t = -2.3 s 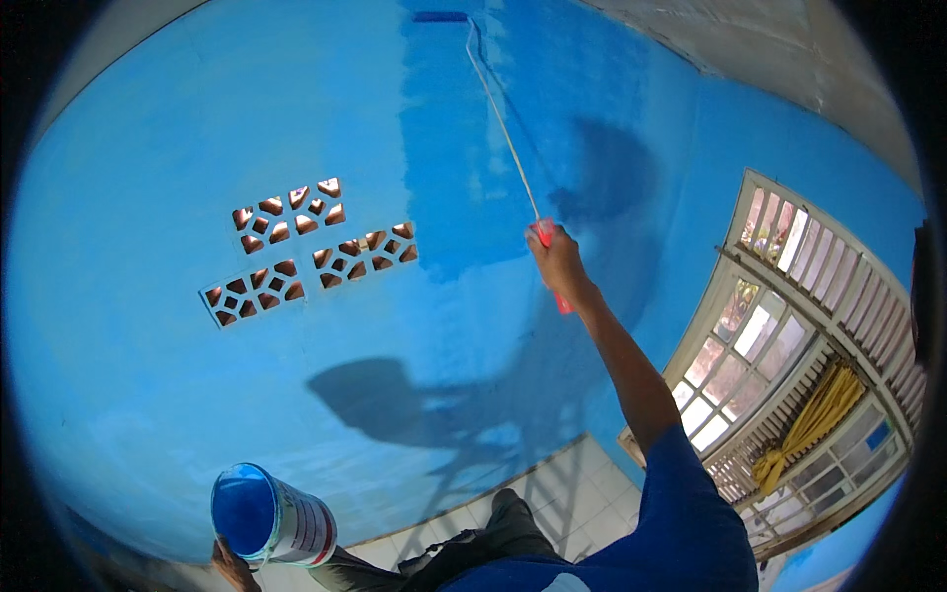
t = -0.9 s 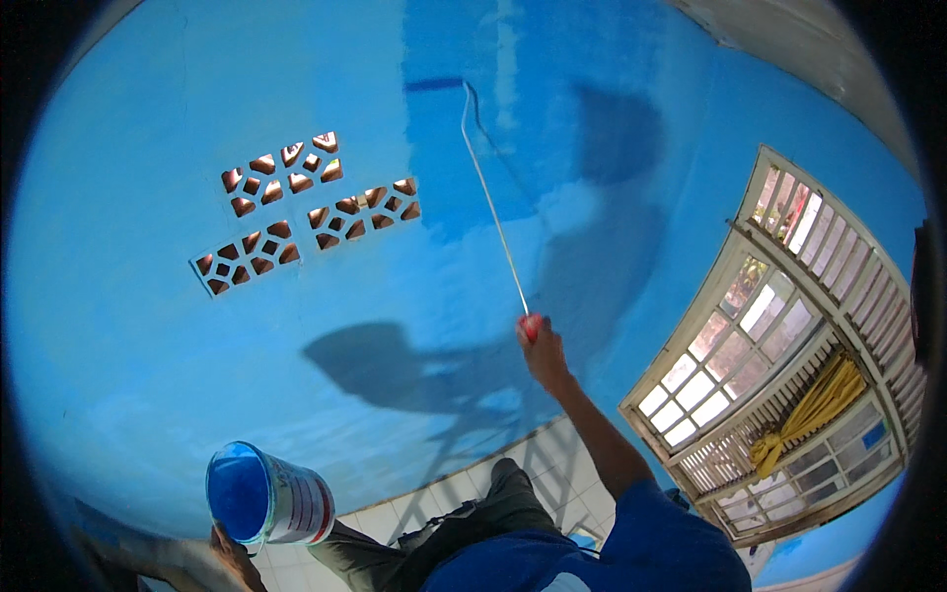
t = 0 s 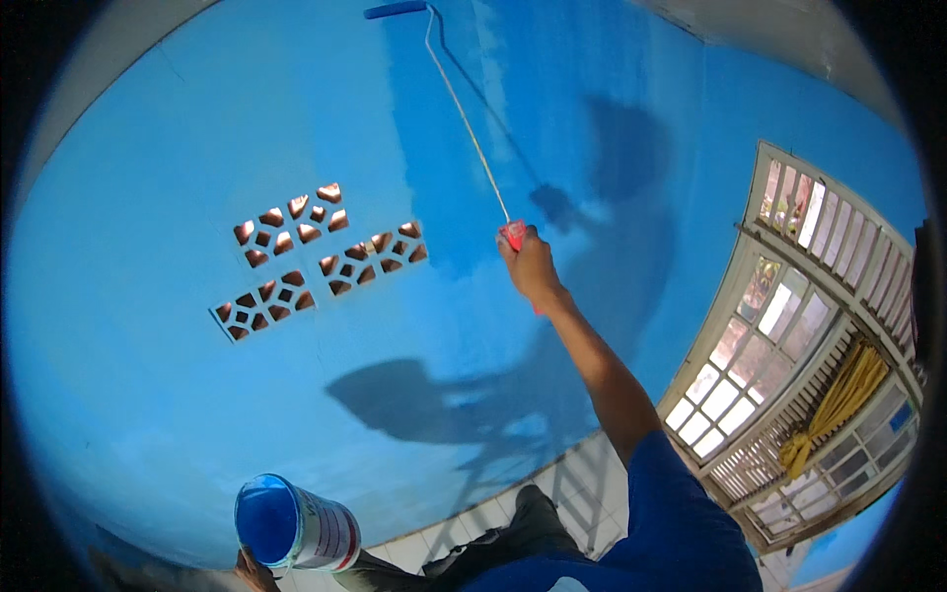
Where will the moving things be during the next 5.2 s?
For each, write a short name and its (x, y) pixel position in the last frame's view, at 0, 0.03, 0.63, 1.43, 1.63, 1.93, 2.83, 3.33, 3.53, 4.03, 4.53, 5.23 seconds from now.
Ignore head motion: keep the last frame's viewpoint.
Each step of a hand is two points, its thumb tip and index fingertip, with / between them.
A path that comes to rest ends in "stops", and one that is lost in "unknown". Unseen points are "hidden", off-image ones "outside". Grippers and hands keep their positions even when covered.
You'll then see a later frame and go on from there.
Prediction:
long-handled paint roller with red grip: (478, 148) (475, 130) (479, 198) (547, 277) (544, 233) (545, 276) (540, 96) (536, 98) (539, 162) (546, 336) (544, 281) (545, 274)
left hand: (239, 546)/(252, 554) (239, 543)/(253, 552) (240, 546)/(257, 556) (240, 542)/(250, 544) (238, 543)/(245, 540) (240, 541)/(250, 543) (255, 544)/(244, 535) (256, 547)/(248, 538) stops
right hand: (499, 247)/(521, 245) (496, 229)/(518, 227) (514, 317)/(527, 310) (580, 377)/(588, 374) (577, 344)/(589, 341) (579, 376)/(586, 373) (561, 174)/(570, 186) (553, 176)/(562, 185) (563, 255)/(567, 253) (578, 423)/(589, 419) (573, 379)/(582, 378) (577, 375)/(587, 373)

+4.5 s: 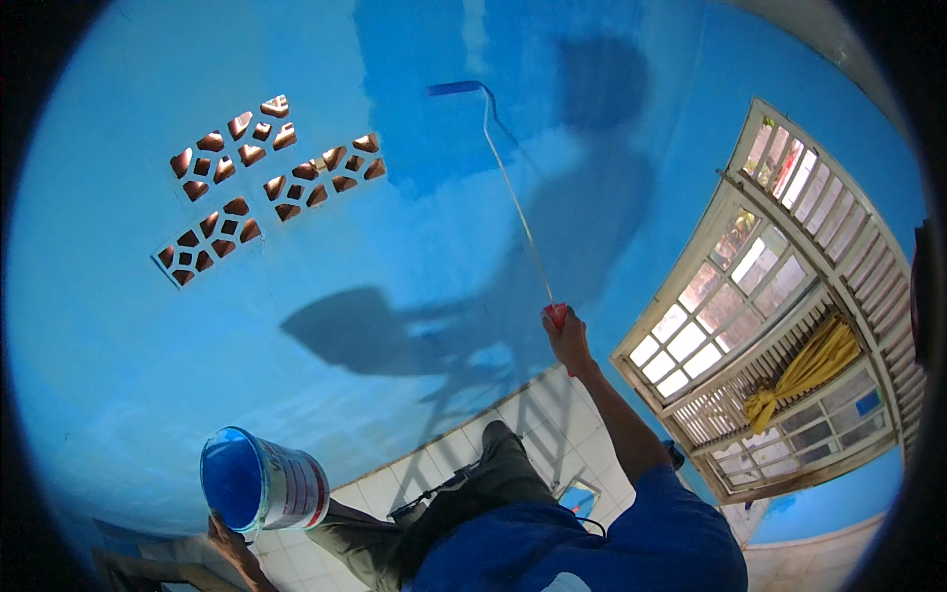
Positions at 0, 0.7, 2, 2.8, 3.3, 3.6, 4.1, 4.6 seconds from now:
long-handled paint roller with red grip: (518, 207) (519, 200) (514, 187) (492, 49) (483, 75) (487, 221) (478, 317) (396, 391)
right hand: (546, 317)/(556, 316) (551, 312)/(561, 311) (546, 304)/(556, 301) (510, 142)/(522, 145) (495, 166)/(505, 170) (523, 332)/(535, 327) (579, 410)/(579, 405) (622, 366)/(609, 340)

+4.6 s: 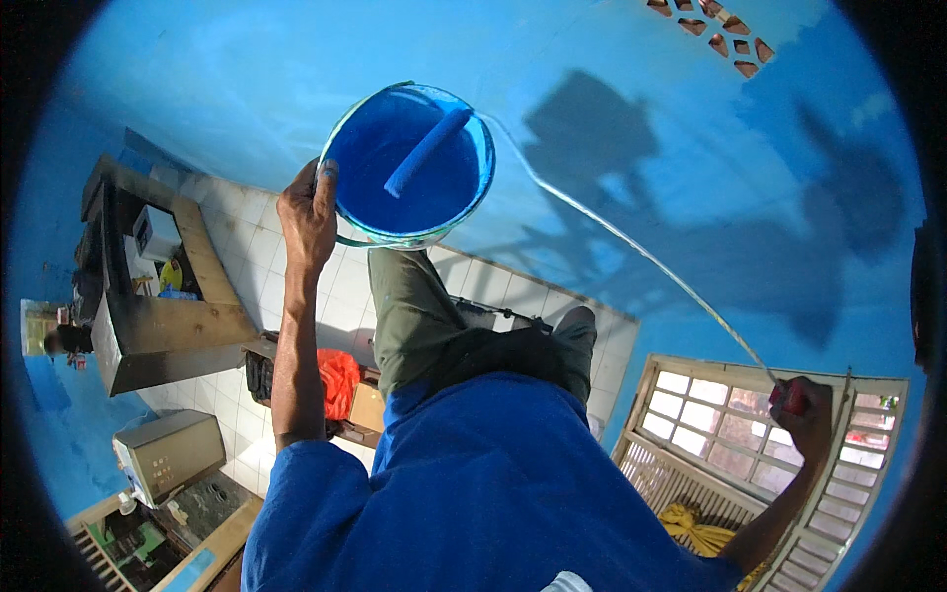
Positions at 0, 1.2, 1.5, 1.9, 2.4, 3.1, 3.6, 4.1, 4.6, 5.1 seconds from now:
long-handled paint roller with red grip: (610, 228) (596, 207) (594, 210) (582, 237) (574, 246) (552, 264) (718, 213) hidden hidden hidden
bucket of blue paint: (407, 166) (410, 168) (404, 166) (408, 173) (401, 175) (401, 177) (398, 175) (401, 172) (384, 167) (395, 173)
left hand: (330, 161)/(334, 160) (334, 162)/(333, 157) (330, 157)/(334, 162) (330, 156)/(335, 176) (324, 161)/(331, 180) (324, 158)/(332, 181) (309, 160)/(309, 187) (322, 164)/(320, 167) (313, 171)/(301, 162) (318, 169)/(311, 162)
right hand: (773, 413)/(784, 389) (773, 315)/(791, 280) (758, 360)/(780, 322) (736, 377)/(756, 356) (695, 396)/(711, 375) (674, 414)/(667, 421) (728, 403)/(716, 402) (882, 329)/(874, 330) unknown

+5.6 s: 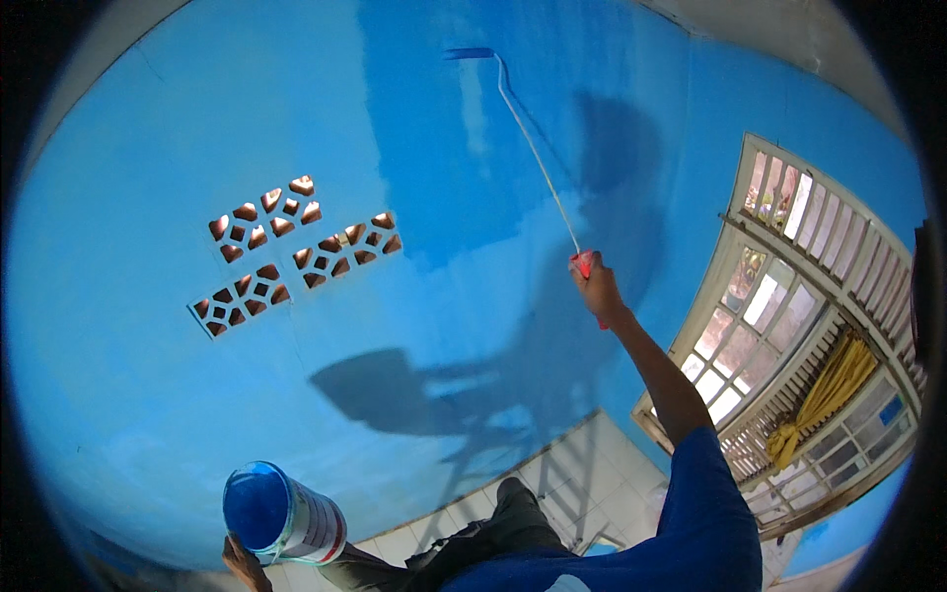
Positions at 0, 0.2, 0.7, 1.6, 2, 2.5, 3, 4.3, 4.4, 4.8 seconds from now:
long-handled paint roller with red grip: (545, 175) (537, 217) (535, 233) (536, 271) (530, 245) (531, 266) (527, 293) (561, 218) (561, 216) (560, 210)
right hand: (571, 267)/(588, 259) (566, 312)/(584, 304) (573, 334)/(590, 322) (569, 368)/(585, 362) (565, 350)/(580, 346) (566, 364)/(580, 356) (561, 386)/(575, 380) (581, 304)/(594, 304) (584, 306)/(597, 307) (585, 295)/(596, 294)

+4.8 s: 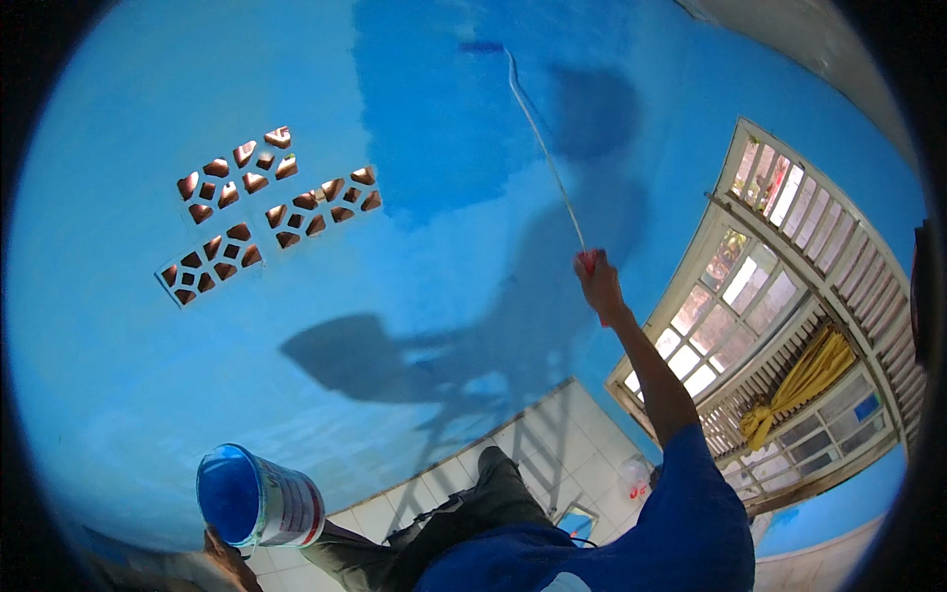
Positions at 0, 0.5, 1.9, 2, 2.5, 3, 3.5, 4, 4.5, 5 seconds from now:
long-handled paint roller with red grip: (553, 172) (545, 233) (512, 218) (511, 224) (498, 203) (501, 186) (504, 53) (543, 27) (544, 27) (535, 21)
right hand: (575, 261)/(587, 261) (570, 326)/(582, 322) (545, 320)/(560, 315) (546, 323)/(560, 318) (531, 314)/(550, 306) (537, 301)/(556, 290) (520, 133)/(541, 133) (553, 93)/(564, 102) (548, 98)/(564, 103) (546, 96)/(558, 96)

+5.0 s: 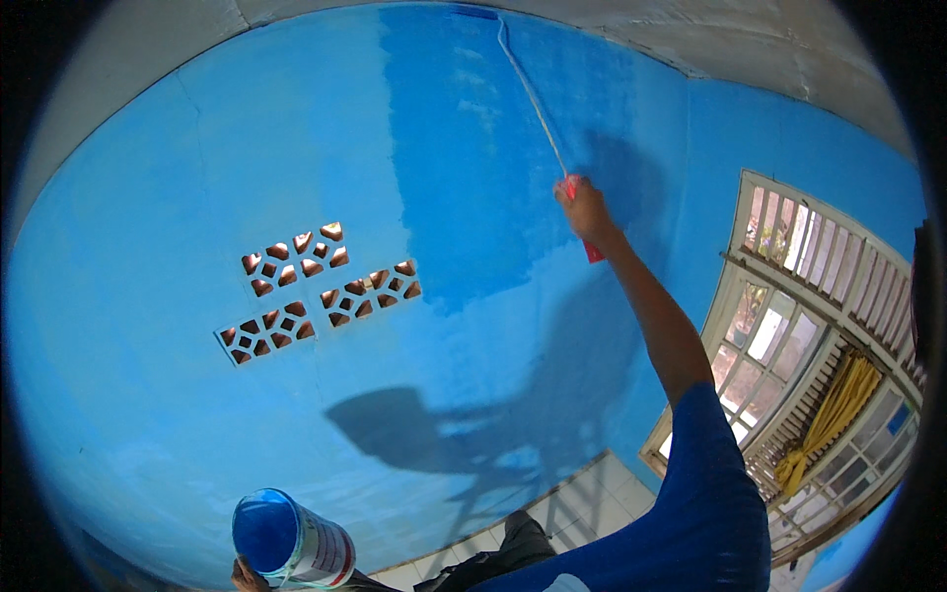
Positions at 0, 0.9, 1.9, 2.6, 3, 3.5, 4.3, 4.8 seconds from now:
long-handled paint roller with red grip: (545, 124) (535, 121) (537, 144) (544, 256) (564, 250) (559, 163) (555, 189) (547, 177)
right hand: (558, 194)/(569, 191) (552, 190)/(567, 188) (560, 222)/(575, 217) (573, 344)/(578, 346) (590, 332)/(597, 331) (580, 243)/(588, 246) (578, 270)/(586, 272) (563, 262)/(573, 264)

